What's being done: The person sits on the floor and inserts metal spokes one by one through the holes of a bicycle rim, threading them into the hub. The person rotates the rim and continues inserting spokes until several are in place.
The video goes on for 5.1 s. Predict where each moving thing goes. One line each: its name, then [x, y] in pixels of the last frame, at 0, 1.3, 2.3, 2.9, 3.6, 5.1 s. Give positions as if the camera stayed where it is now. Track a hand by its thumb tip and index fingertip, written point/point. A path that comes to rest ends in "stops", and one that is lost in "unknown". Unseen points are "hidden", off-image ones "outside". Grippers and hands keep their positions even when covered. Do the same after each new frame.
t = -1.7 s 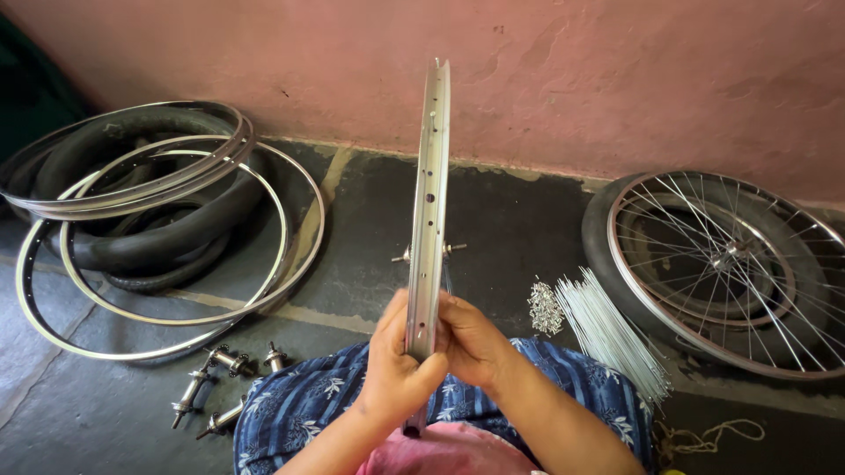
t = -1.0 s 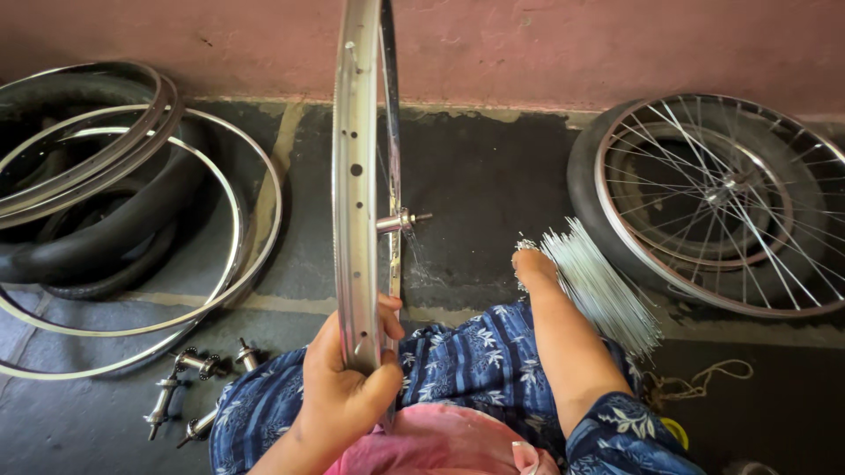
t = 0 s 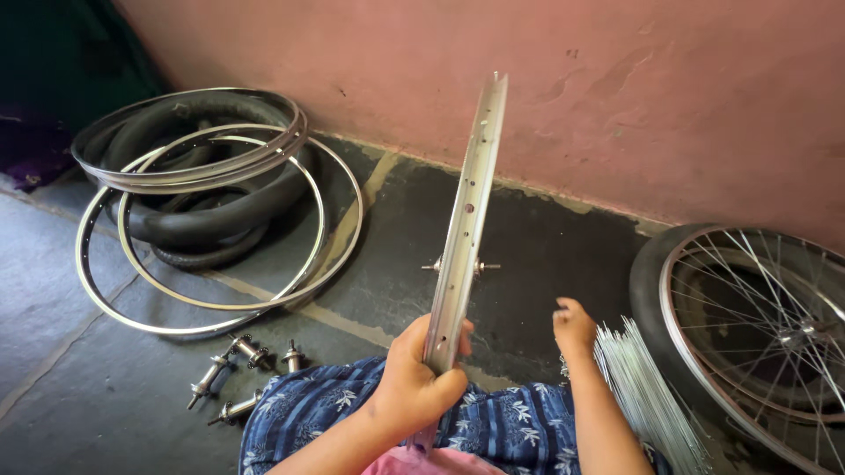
silver bicycle rim with hub and spokes: [466, 231] [472, 252] [477, 259] [477, 261] [434, 262] [462, 265]
small metal spoke nipple: [560, 303] [440, 362] [448, 384] [441, 385] [408, 384] hidden
thin metal spoke: hidden hidden hidden hidden [454, 294] [474, 294]
left hand: [454, 370]/[466, 329] [473, 370]/[467, 345] [470, 384]/[469, 362] [469, 387]/[468, 362] [425, 398]/[432, 376] [467, 357]/[455, 331]
right hand: [553, 303]/[556, 290] [459, 392]/[446, 374] [441, 384]/[464, 367] [437, 388]/[454, 376] [448, 286]/[468, 297] [484, 306]/[475, 313]

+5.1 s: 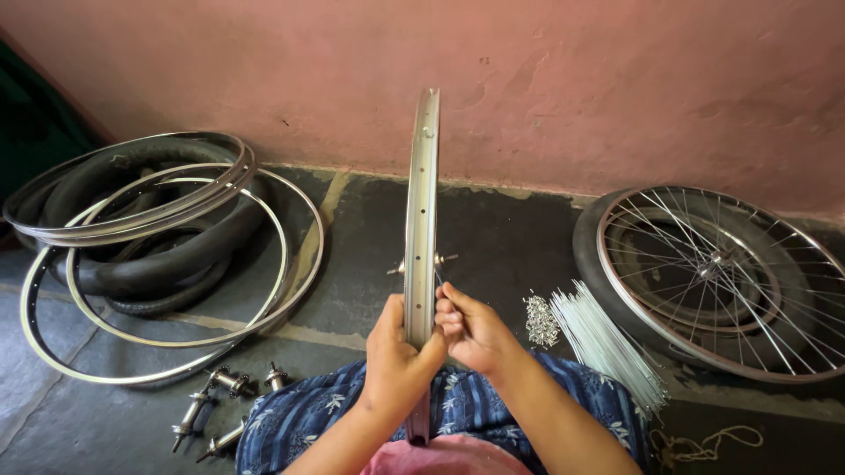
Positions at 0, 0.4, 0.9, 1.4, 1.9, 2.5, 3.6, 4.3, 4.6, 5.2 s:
silver bicycle rim with hub and spokes: [421, 244] [423, 243] [423, 244] [417, 245] [397, 232] [404, 226] [442, 241] stops
left hand: [441, 324]/[425, 304] [438, 329]/[424, 314] [442, 327]/[429, 315] [429, 351]/[432, 324] [410, 357]/[408, 328] [415, 347]/[416, 317] [461, 336]/[450, 301] [460, 344]/[448, 317] [462, 348]/[453, 317] [461, 349]/[455, 323]
right hand: [450, 287]/[444, 295] [429, 268]/[426, 281] [439, 277]/[432, 285] [470, 283]/[466, 286] [527, 311]/[523, 305] [513, 284]/[510, 283] [437, 330]/[434, 316] [436, 341]/[431, 329] [439, 351]/[432, 327] [435, 351]/[431, 332]

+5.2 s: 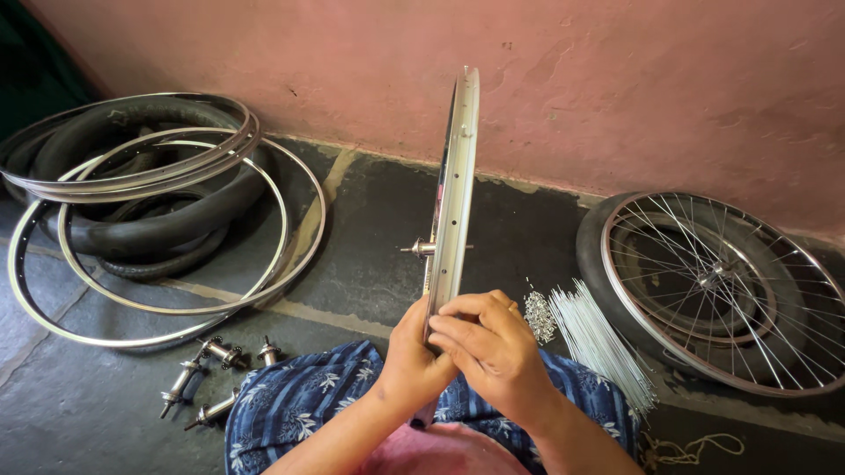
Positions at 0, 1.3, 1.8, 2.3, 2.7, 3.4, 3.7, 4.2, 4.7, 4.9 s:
silver bicycle rim with hub and spokes: [452, 231] [450, 229] [445, 231] [442, 231] [443, 232] [433, 228] [426, 231] [429, 222] [436, 191] [436, 193]
small metal spoke nipple: [433, 326] [435, 329] [430, 327] [432, 328] [432, 330] [420, 332] [409, 341] hidden hidden hidden
left hand: [462, 339]/[458, 312] [461, 337]/[456, 307] [459, 341]/[456, 312] [457, 340]/[452, 313] [457, 343]/[452, 315] [438, 353]/[438, 320] [425, 364]/[429, 331] [429, 316]/[435, 282] [433, 300]/[427, 285] [436, 303]/[435, 282]
right hand: [438, 340]/[436, 320] [440, 337]/[439, 323] [439, 336]/[436, 322] [428, 335]/[437, 326] [434, 338]/[438, 323] [445, 325]/[462, 320] [448, 264]/[457, 266] [439, 264]/[445, 273] [436, 284]/[433, 300] [446, 297]/[438, 312]

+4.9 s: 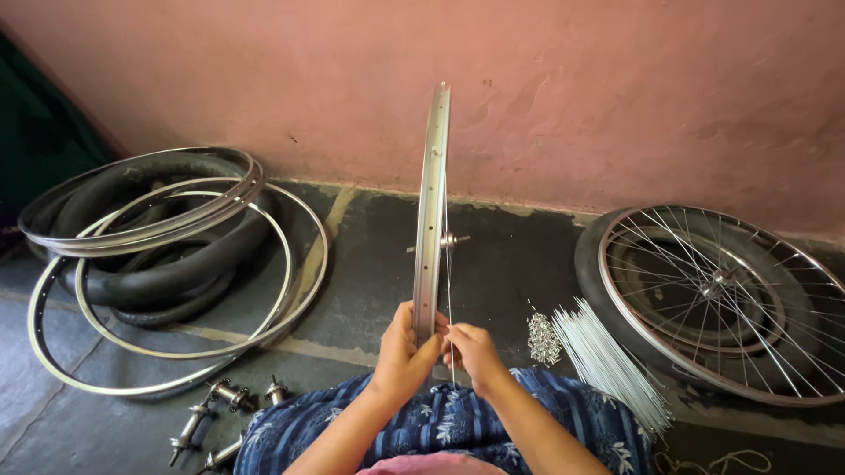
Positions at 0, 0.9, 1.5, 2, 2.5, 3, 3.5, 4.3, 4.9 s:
silver bicycle rim with hub and spokes: [429, 224] [421, 262] [418, 262] [403, 253] [407, 244] [419, 245] [434, 256] [436, 259] [440, 259]
small metal spoke nipple: hidden hidden hidden hidden hidden [495, 275] [420, 335] [418, 339] [427, 347]
thin metal spoke: [450, 310] [438, 289] hidden hidden hidden hidden hidden hidden hidden
left hand: [437, 332]/[434, 311] [426, 361]/[420, 331] [431, 363]/[438, 319] [411, 381]/[417, 339] [407, 386]/[418, 337] [428, 358]/[431, 319] [443, 362]/[442, 315] [450, 362]/[448, 331] [447, 367]/[446, 327]
right hand: [448, 325]/[442, 340] [432, 297]/[427, 304] [437, 307]/[436, 323] [542, 328]/[534, 323] [525, 320]/[524, 325] [498, 274]/[499, 267] [433, 346]/[422, 329] [432, 363]/[419, 336] [424, 359]/[433, 333]

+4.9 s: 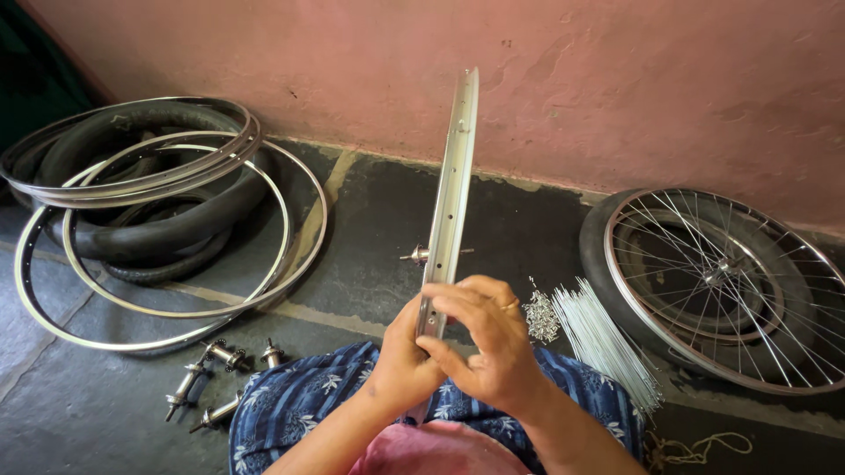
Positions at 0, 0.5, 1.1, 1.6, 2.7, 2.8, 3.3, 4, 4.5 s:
silver bicycle rim with hub and spokes: [448, 231] [446, 230] [453, 230] [445, 231] [405, 234] [406, 233] [425, 198] [443, 231] [434, 237]
small metal spoke nipple: [432, 321] [427, 321] [435, 322] [426, 321] [385, 347] [386, 345] hidden hidden hidden
thin metal spoke: hidden hidden hidden hidden [429, 270] [430, 270] [442, 277] [461, 274] [446, 262]
left hand: [449, 341]/[450, 301] [449, 342]/[451, 303] [452, 348]/[452, 309] [450, 344]/[452, 313] [403, 375]/[406, 343] [403, 372]/[408, 336] [413, 283]/[404, 240] [445, 302]/[440, 266] [433, 316]/[411, 319]
right hand: [427, 333]/[440, 308] [426, 327]/[442, 297] [430, 334]/[448, 305] [430, 326]/[448, 305] [420, 266]/[435, 280] [427, 267]/[436, 279] [437, 277]/[441, 283] [461, 285]/[458, 292] [441, 267]/[432, 270]

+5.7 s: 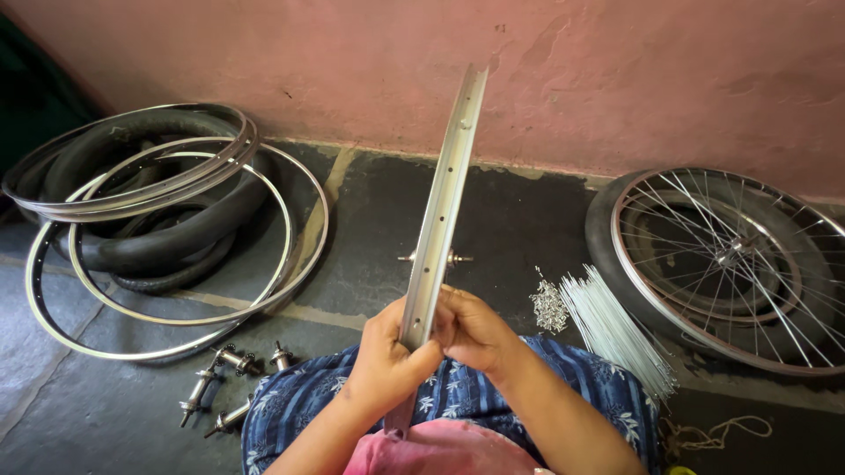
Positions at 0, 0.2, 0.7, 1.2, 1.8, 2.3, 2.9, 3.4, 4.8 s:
silver bicycle rim with hub and spokes: [437, 235] [431, 235] [402, 225] [404, 212] [421, 222] [421, 232] [439, 237] [444, 235] [433, 233]
small metal spoke nipple: hidden hidden hidden hidden [499, 296] [420, 308] [419, 320] [429, 327] [421, 330]
left hand: [434, 338]/[440, 321] [423, 346]/[430, 326] [403, 330]/[401, 327] [406, 323]/[410, 307] [423, 310]/[426, 299] [435, 315]/[432, 297] [451, 319]/[440, 297] [456, 335]/[452, 308] [447, 339]/[449, 320]
right hand: [440, 287]/[427, 294] [471, 274]/[468, 282] [536, 300]/[535, 302] [531, 299]/[529, 304] [493, 285]/[492, 283] [424, 314]/[425, 302] [423, 323]/[428, 313] [421, 333]/[441, 292] [419, 338]/[441, 297]

